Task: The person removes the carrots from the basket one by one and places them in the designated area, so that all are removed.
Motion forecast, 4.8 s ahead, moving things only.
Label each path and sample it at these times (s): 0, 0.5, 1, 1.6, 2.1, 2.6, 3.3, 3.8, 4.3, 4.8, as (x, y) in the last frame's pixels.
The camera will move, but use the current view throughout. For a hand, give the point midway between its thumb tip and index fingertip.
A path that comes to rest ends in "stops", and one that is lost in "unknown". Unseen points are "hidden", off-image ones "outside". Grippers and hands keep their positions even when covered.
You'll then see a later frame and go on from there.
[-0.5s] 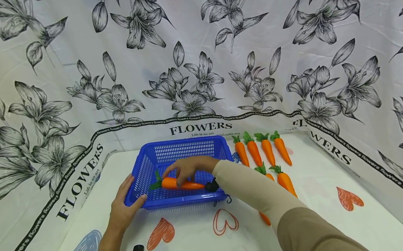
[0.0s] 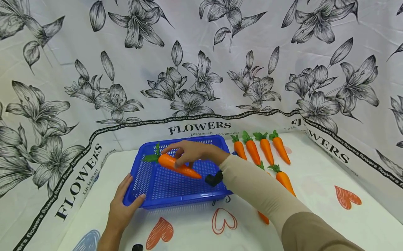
orange toy carrot with green leaves: (176, 165) (182, 158) (193, 158) (209, 160) (228, 161) (249, 157) (280, 155) (296, 156) (306, 161) (310, 170)
right hand: (163, 162) (170, 153) (184, 149) (203, 147) (223, 148) (245, 146) (279, 143) (295, 145) (305, 150) (308, 158)

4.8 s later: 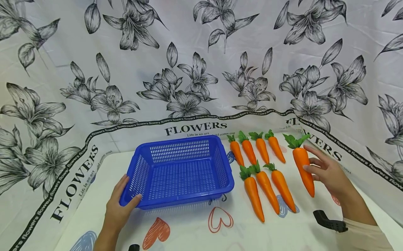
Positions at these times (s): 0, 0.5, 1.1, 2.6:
orange toy carrot with green leaves: (303, 167) (302, 174) (300, 184) (300, 185)
right hand: (301, 156) (300, 164) (295, 175) (293, 178)

